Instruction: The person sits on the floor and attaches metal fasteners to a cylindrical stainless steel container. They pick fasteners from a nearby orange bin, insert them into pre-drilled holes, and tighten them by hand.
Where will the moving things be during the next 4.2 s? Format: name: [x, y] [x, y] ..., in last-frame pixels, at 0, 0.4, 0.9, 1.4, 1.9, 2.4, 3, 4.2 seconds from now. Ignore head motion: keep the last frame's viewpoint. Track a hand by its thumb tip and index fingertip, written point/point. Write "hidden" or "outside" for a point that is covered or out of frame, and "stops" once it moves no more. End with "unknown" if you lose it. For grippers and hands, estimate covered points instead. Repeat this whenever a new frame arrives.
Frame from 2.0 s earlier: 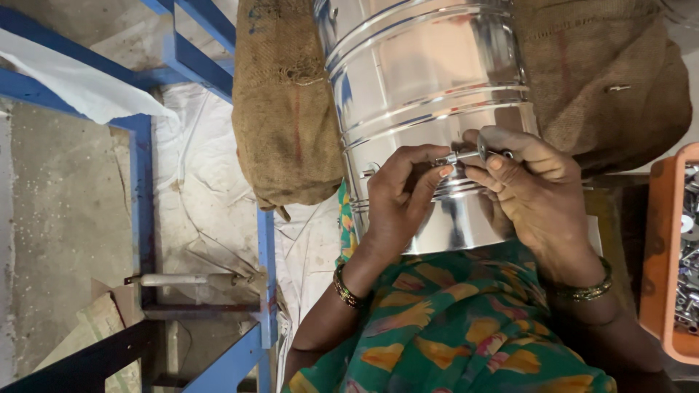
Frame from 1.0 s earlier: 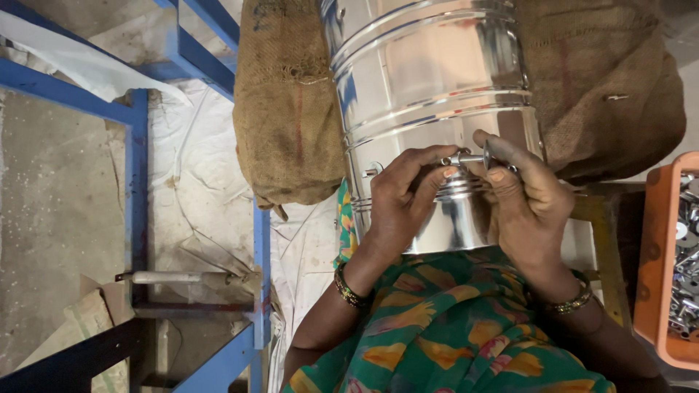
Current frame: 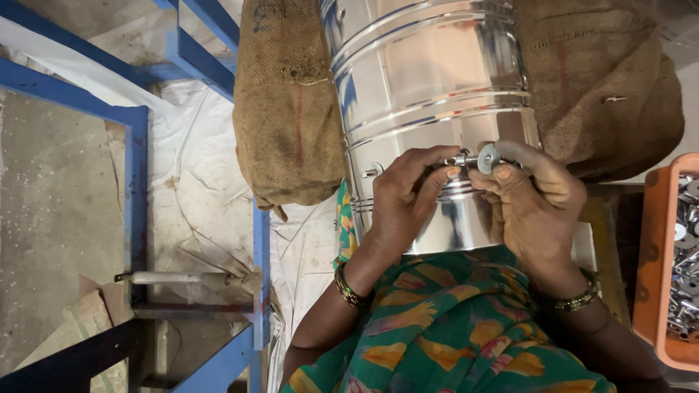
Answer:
stainless steel cylindrical container: [433, 98] [433, 98] [433, 98] [433, 98] [433, 98] [440, 86] [430, 91] [430, 87]
steel post fastener: [455, 160] [451, 161] [455, 164] [420, 149] [441, 148] [463, 146] [458, 151] [457, 152]
left hand: [454, 172]/[454, 149] [447, 171]/[449, 150] [451, 174]/[453, 150] [419, 158]/[421, 137] [443, 151]/[451, 147] [453, 158]/[465, 136] [479, 158]/[469, 141] [473, 158]/[460, 147]
right hand: [503, 167]/[498, 145] [496, 168]/[493, 145] [480, 171]/[475, 143] [544, 148]/[540, 129] [535, 149]/[531, 124] [545, 168]/[540, 152] [453, 236]/[444, 227] [485, 171]/[461, 155]

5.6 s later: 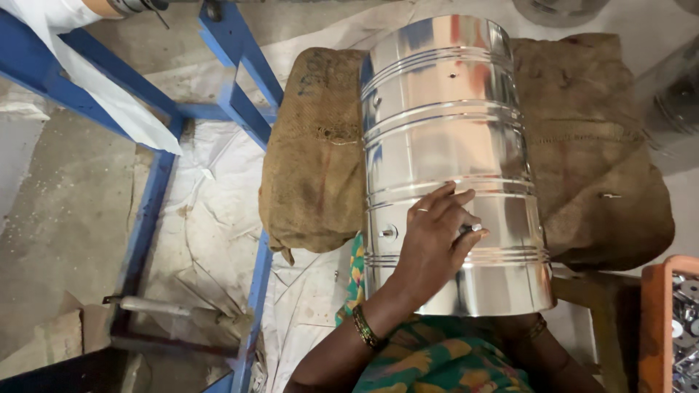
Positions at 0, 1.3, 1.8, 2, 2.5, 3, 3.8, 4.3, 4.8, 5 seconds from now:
stainless steel cylindrical container: [450, 166] [449, 176] [451, 180] [451, 179] [451, 178] [451, 178] [450, 176] stops
left hand: [482, 236]/[473, 223] [473, 238]/[461, 226] [477, 246]/[466, 220] [475, 246]/[464, 219] [475, 246]/[460, 232] stops
right hand: [483, 258]/[470, 241] [483, 265]/[475, 247] [478, 272]/[471, 251] [476, 273]/[471, 253] [481, 269]/[478, 247] [480, 274]/[475, 248] [478, 272]/[472, 247] [481, 267]/[474, 244] [487, 262]/[472, 246] [491, 258]/[472, 244]

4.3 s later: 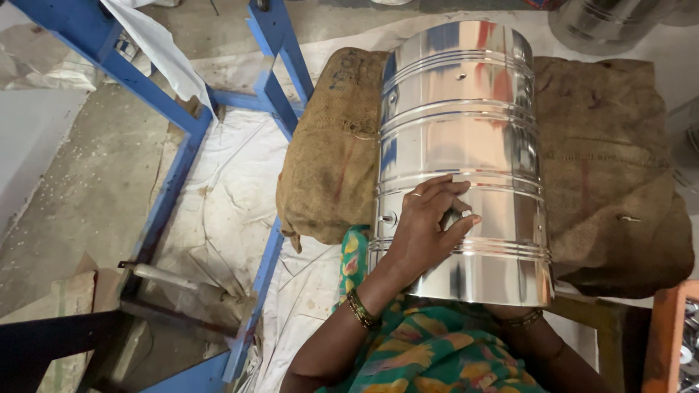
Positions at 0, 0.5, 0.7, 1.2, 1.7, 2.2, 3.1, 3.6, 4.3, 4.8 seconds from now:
stainless steel cylindrical container: [462, 162] [461, 162] [461, 161] [461, 161] [461, 163] [460, 161] [463, 159] [456, 162] [442, 165] [473, 173]
steel post fastener: [462, 214] [463, 215] [463, 214] [463, 213] [465, 215] [465, 214] [466, 212] [429, 208] [408, 211] [403, 210]
left hand: [475, 223]/[460, 213] [476, 223]/[464, 212] [475, 223]/[462, 212] [475, 223]/[463, 212] [478, 224]/[466, 211] [477, 224]/[465, 212] [478, 220]/[468, 209] [435, 212]/[431, 205] [411, 213]/[409, 207] [408, 207]/[407, 201]
right hand: [483, 263]/[478, 241] [489, 260]/[476, 244] [493, 257]/[476, 242] [480, 267]/[482, 243] [478, 264]/[482, 243] [479, 262]/[482, 241] [495, 250]/[484, 235] [478, 284]/[473, 273] [517, 282]/[531, 247] [535, 275]/[558, 242]

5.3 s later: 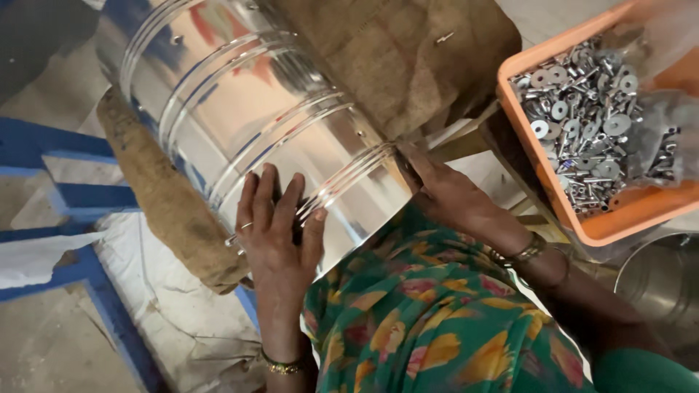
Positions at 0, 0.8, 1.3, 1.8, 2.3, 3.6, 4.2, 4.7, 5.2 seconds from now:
stainless steel cylindrical container: [253, 126] [270, 111] [267, 116] [262, 120] [258, 134] [221, 161] stops
flat metal washer: hidden hidden hidden hidden hidden [310, 194] [291, 202] [291, 191] [291, 180]
left hand: [320, 207]/[297, 179] [315, 194]/[297, 189] [313, 195]/[296, 190] [311, 196]/[297, 191] [315, 199]/[298, 191] [281, 205]/[274, 194] [284, 209]/[273, 203] [284, 204]/[277, 193] [285, 186]/[275, 173]
right hand: [416, 198]/[403, 147] [596, 115]/[597, 109] [562, 130]/[575, 122] [569, 121]/[581, 117] [598, 119]/[591, 109] [322, 191]/[295, 177] [310, 204]/[283, 163] [317, 204]/[289, 128] [364, 149]/[360, 127]

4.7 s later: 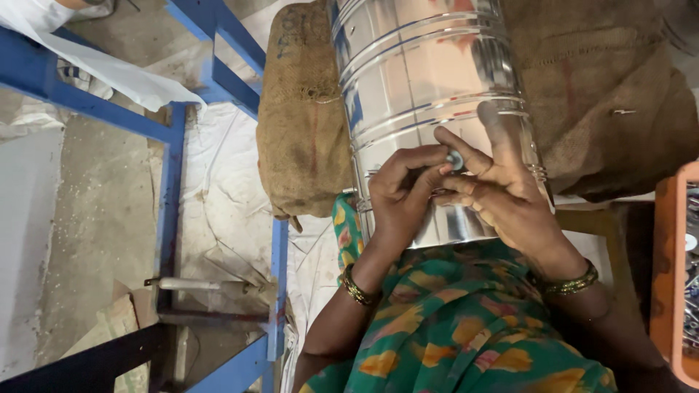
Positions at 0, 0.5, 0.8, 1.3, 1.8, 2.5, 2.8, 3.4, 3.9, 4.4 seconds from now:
stainless steel cylindrical container: [435, 104] [435, 104] [434, 99] [440, 100] [459, 91] [468, 81] [466, 85] [460, 87] [458, 88] [439, 94]
steel post fastener: [449, 160] [450, 151] [448, 153] [444, 155] [441, 157] [438, 152] [432, 154] [426, 158] [430, 155] [431, 153]
flat metal washer: [454, 160] [455, 151] [465, 150] hidden hidden hidden hidden hidden hidden hidden
left hand: [440, 168]/[440, 156] [447, 154]/[445, 139] [463, 147]/[463, 131] [461, 157]/[466, 145] [451, 160]/[445, 148] [450, 158]/[444, 145] [445, 159]/[440, 146] [438, 162]/[433, 151] [441, 158]/[439, 146] [441, 158]/[439, 146]
right hand: [470, 184]/[487, 106] [534, 160]/[546, 138] [526, 166]/[532, 141] [522, 171]/[527, 148] [582, 188]/[580, 170] outside outside [697, 304]/outside [673, 278]/[674, 279] [640, 248]/[615, 256]

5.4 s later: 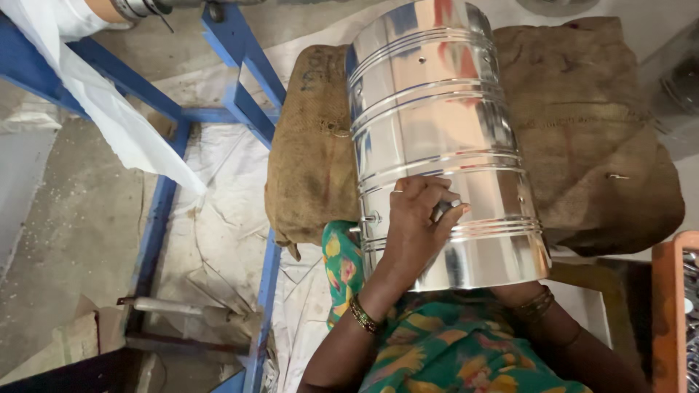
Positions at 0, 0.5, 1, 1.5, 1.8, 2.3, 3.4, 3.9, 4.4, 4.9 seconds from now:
stainless steel cylindrical container: [439, 147] [434, 144] [427, 146] [428, 148] [428, 147] [426, 151] stops
left hand: [463, 210]/[452, 201] [460, 207]/[447, 196] [460, 209]/[446, 187] [459, 211]/[447, 188] [457, 210]/[445, 189] [457, 213]/[447, 193] stops
right hand: [474, 249]/[470, 229] [496, 232]/[475, 217] [491, 227]/[466, 213] [493, 224]/[465, 211] [501, 228]/[475, 220] [496, 223]/[468, 214] [499, 228]/[471, 219] [502, 230]/[474, 221] stops

